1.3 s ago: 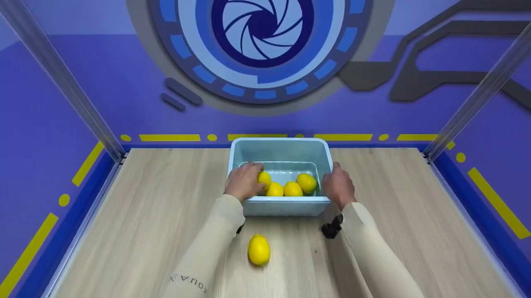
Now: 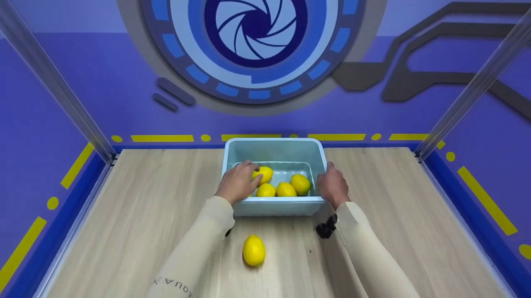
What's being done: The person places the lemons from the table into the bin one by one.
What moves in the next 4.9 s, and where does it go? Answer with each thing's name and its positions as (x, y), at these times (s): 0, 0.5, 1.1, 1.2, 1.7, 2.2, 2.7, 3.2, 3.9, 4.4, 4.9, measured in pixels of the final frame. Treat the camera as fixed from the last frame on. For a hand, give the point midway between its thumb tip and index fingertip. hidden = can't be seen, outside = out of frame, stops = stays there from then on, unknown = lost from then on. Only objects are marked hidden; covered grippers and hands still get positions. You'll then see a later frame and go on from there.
left hand: (265, 177) (265, 178) (266, 182) (267, 182) (273, 186) (275, 188) (277, 193) (278, 196) (277, 205) (276, 211) (274, 221)

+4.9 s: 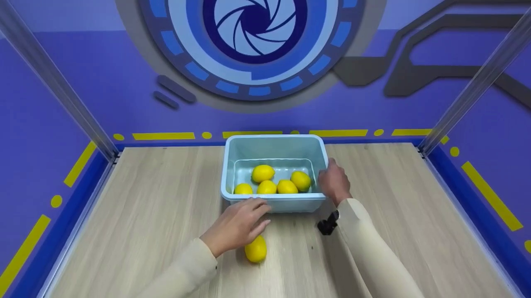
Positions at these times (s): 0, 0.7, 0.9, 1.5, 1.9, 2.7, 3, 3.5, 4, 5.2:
left hand: (275, 218) (271, 226) (270, 228) (270, 237) (268, 242) (267, 247) (267, 249) (266, 253) (265, 256) (265, 251)

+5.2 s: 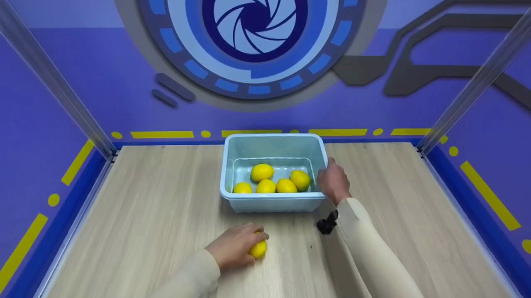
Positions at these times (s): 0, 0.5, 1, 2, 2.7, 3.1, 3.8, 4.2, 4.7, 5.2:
yellow lemon: (256, 246) (257, 244) (262, 240) (269, 233) (270, 229) (270, 228) (271, 222) (271, 218) (271, 216) (271, 212)
left hand: (264, 250) (265, 249) (272, 245) (279, 240) (282, 236) (281, 235) (282, 228) (282, 225) (282, 222) (281, 219)

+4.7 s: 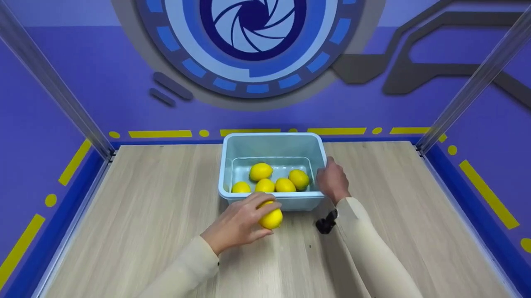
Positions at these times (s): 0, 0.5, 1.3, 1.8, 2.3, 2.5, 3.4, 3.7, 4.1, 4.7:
yellow lemon: (270, 215) (270, 212) (270, 208) (271, 204) (271, 202) (272, 201) (274, 197) (275, 195) (276, 193) (277, 189)
left hand: (281, 222) (280, 218) (280, 212) (281, 210) (283, 207) (283, 206) (284, 201) (285, 199) (286, 198) (289, 194)

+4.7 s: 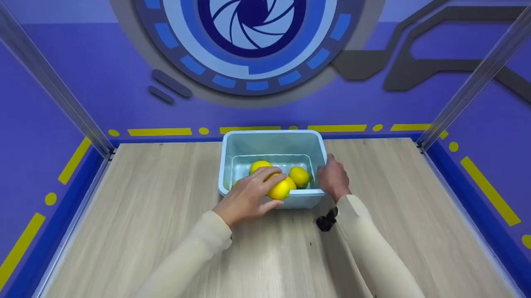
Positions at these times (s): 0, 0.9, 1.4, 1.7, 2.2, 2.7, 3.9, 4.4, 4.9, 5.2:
yellow lemon: (277, 187) (280, 183) (281, 180) (281, 179) (281, 177) (282, 173) (284, 166) stops
left hand: (289, 192) (291, 188) (292, 185) (293, 184) (292, 182) (294, 178) (293, 169) (292, 168) (292, 168) (288, 164)

